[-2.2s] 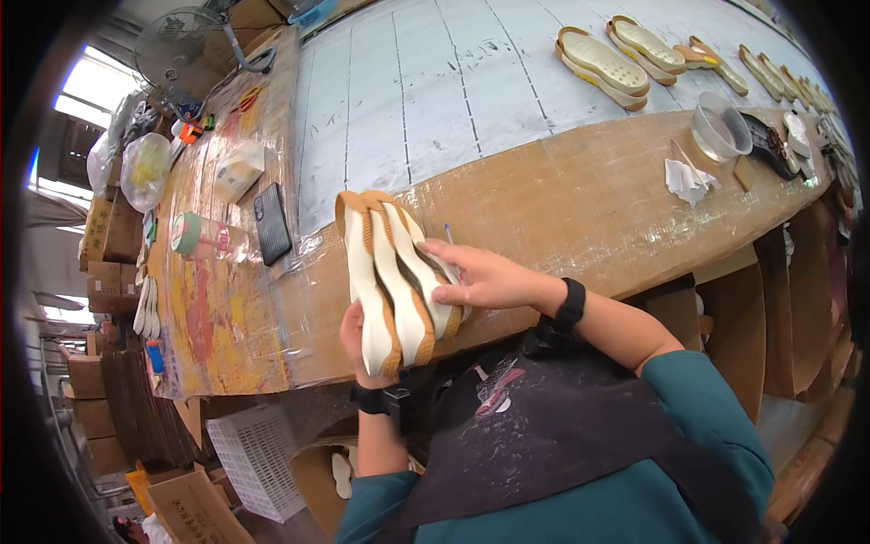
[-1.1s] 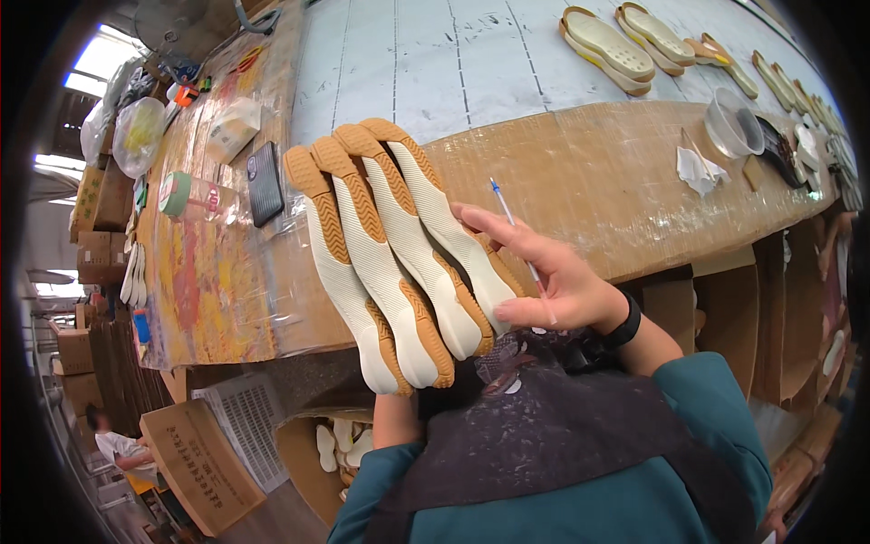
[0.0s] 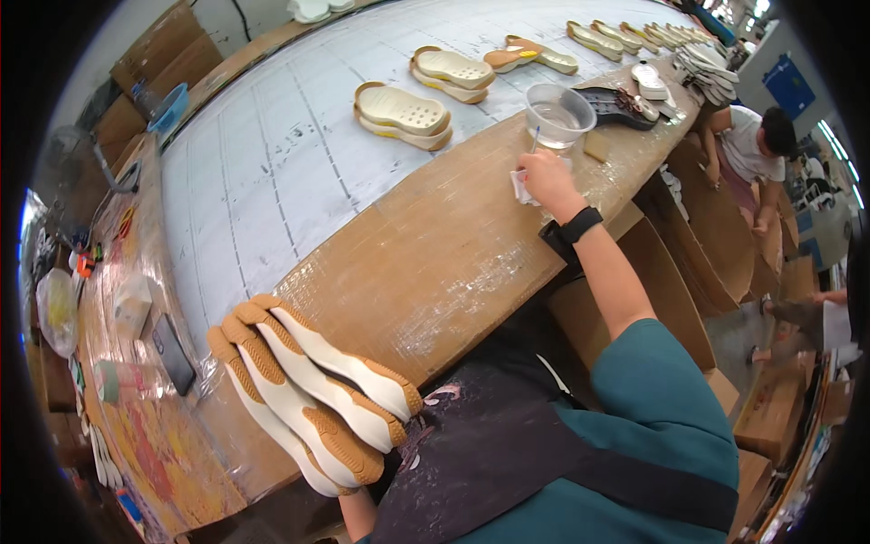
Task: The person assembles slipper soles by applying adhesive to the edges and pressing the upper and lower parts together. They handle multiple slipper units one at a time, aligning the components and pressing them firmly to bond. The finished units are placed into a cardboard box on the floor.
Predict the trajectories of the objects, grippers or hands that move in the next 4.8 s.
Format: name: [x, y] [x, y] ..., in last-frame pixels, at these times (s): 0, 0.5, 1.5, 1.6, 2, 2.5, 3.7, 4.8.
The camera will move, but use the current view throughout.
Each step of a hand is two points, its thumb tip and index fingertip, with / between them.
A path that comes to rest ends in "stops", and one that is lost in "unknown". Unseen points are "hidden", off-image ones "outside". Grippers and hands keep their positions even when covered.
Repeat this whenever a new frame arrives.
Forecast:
thin pen with blue tip: hidden hidden [582, 85] [587, 82] [590, 83] [487, 290] [480, 366] [482, 343]
crumpled white cloth: [523, 185] [557, 160] [570, 108] [572, 108] [579, 111] [448, 343] [425, 429] [436, 419]
right hand: [526, 172]/[520, 164] [577, 133]/[562, 131] [582, 114]/[568, 106] [582, 109]/[570, 100] [586, 107]/[576, 100] [440, 364]/[422, 339] [420, 408]/[412, 404] [424, 393]/[415, 386]

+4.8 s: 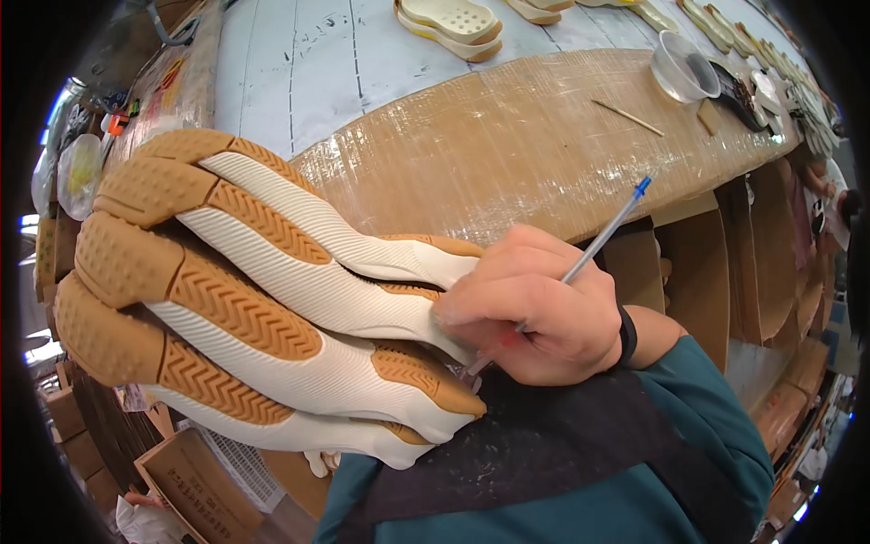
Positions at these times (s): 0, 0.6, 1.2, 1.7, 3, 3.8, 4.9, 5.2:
stack of four white and tan soles: hidden [275, 292] [336, 262] [425, 174] [291, 290] hidden hidden hidden
thin pen with blue tip: [560, 283] [578, 283] [648, 145] hidden [313, 207] hidden [381, 165] [341, 258]
crumpled white cloth: [462, 347] [472, 344] [536, 160] stops
pair of white, tan and yellow soles: [449, 23] [449, 23] [449, 23] [449, 23] [449, 23] [449, 23] [343, 144] [296, 208]
right hand: [463, 317]/[461, 310] [482, 315]/[468, 307] [615, 125]/[608, 108] [507, 197]/[454, 155] [366, 310]/[320, 177] [394, 38]/[389, 39] [328, 170]/[312, 153] [317, 282]/[278, 209]

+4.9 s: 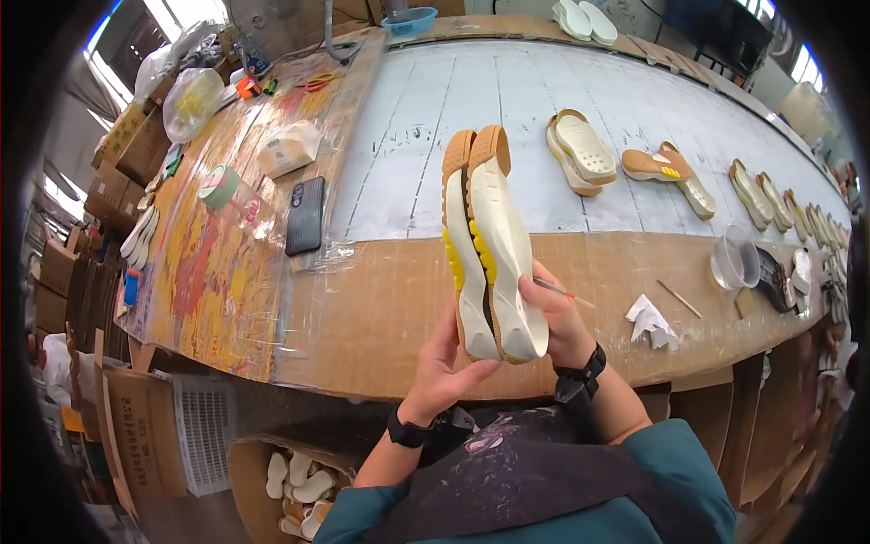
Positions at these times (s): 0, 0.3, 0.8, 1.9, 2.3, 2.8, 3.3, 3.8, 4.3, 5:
thin pen with blue tip: [560, 292] [530, 356] [552, 368] [536, 371] [561, 350] [567, 336] [572, 322] [576, 309] [570, 353] hidden
wooden applicator stick: [680, 299] [680, 299] [680, 299] [680, 299] [680, 299] [680, 299] [680, 299] [680, 299] [680, 299] [717, 295]
pair of white, tan and yellow soles: [489, 245] [432, 281] [444, 299] [425, 297] [193, 464] hidden hidden hidden hidden hidden
pair of white, tan and yellow soles: [580, 151] [580, 151] [580, 151] [580, 151] [580, 151] [580, 151] [523, 168] [501, 274] [532, 329] [571, 348]
left hand: [495, 361]/[463, 289] [442, 317]/[461, 293] [429, 317]/[460, 296] [406, 340]/[430, 304] [210, 471]/[171, 426] [288, 347]/[317, 297] [453, 304]/[461, 276] [468, 318]/[478, 286] [433, 323]/[478, 297] [457, 319]/[528, 301]
right hand: [521, 277]/[500, 251] [488, 365]/[498, 295] [506, 379]/[515, 303] [492, 377]/[501, 312] [526, 336]/[523, 303] [589, 155]/[598, 156] [559, 193]/[551, 184] [545, 296]/[517, 279] [547, 356]/[517, 331] [715, 296]/[716, 289]

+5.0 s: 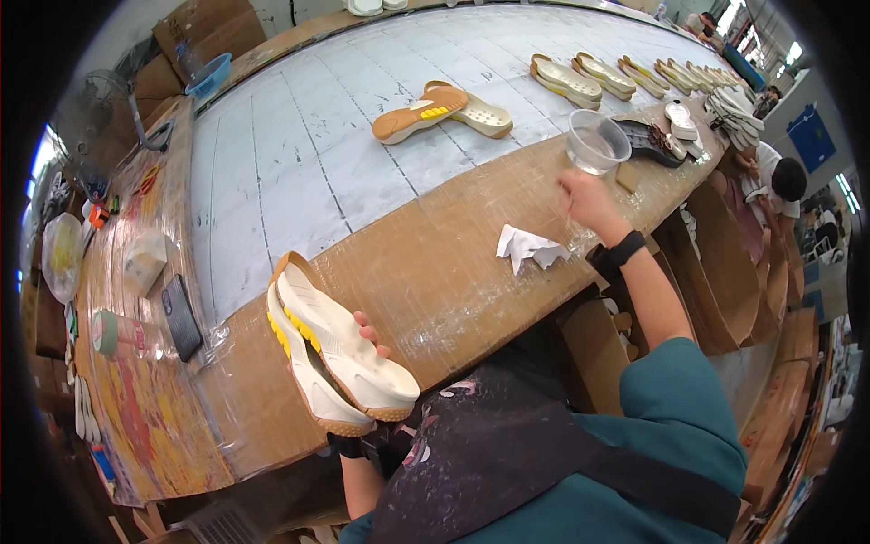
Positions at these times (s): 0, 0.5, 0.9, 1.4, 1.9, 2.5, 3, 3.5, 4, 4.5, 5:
thin pen with blue tip: hidden hidden [524, 340] [498, 362] [489, 362] [506, 356] [502, 355] [498, 353] [494, 352] [501, 354] [513, 354]
wooden applicator stick: [564, 188] [542, 238] [489, 342] [468, 378] [458, 378] [471, 369] [633, 118] [608, 117] [440, 378] [443, 384] [459, 380]
pair of white, tan and yellow soles: [337, 347] [333, 350] [324, 354] [333, 358] [341, 355] [338, 356] [352, 350] [350, 346] [363, 346] [370, 348] [370, 350]
left hand: [288, 357]/[343, 306] [279, 356]/[338, 305] [289, 358]/[337, 317] [287, 368]/[336, 317] [293, 364]/[345, 315] [308, 356]/[350, 313] [300, 353]/[340, 311] [302, 353]/[345, 310] [314, 357]/[373, 316] [318, 357]/[384, 315] [317, 361]/[374, 312]
right hand: [564, 190]/[562, 183] [615, 133]/[616, 135] [468, 356]/[466, 344] [445, 387]/[443, 382] [443, 385]/[433, 381] [455, 381]/[451, 370] [623, 120]/[625, 118] [596, 120]/[596, 118] [446, 384]/[438, 370] [451, 386]/[440, 374] [461, 382]/[457, 371]

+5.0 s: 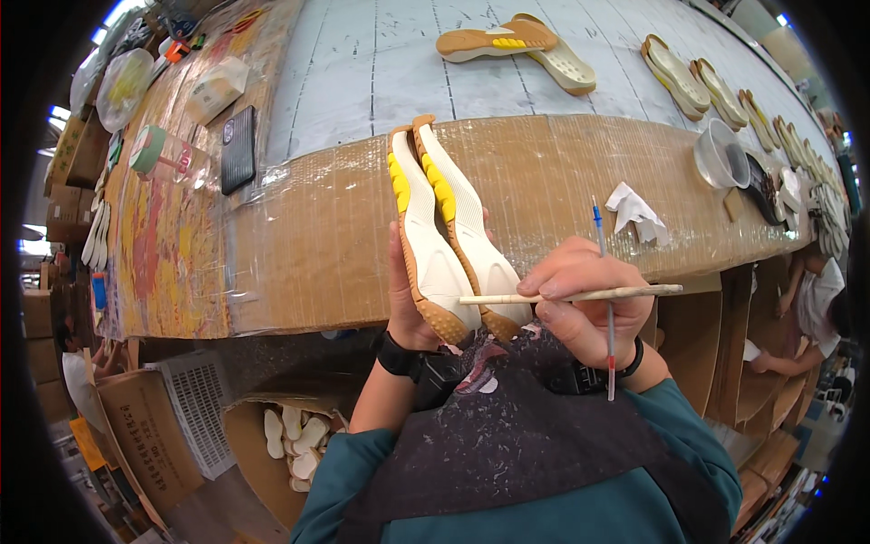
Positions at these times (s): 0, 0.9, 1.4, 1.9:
thin pen with blue tip: [608, 299] [671, 234] [620, 245] [562, 257]
wooden applicator stick: [571, 295] [659, 187] [718, 203] [729, 203]
pair of white, tan and yellow soles: [451, 231] [441, 231] [481, 234] [454, 225]
left hand: [378, 225]/[459, 199] [394, 218]/[473, 199] [425, 251]/[491, 186] [453, 306]/[437, 199]
right hand: [538, 305]/[546, 289] [640, 179]/[641, 163] [718, 201]/[721, 174] [534, 276]/[487, 247]

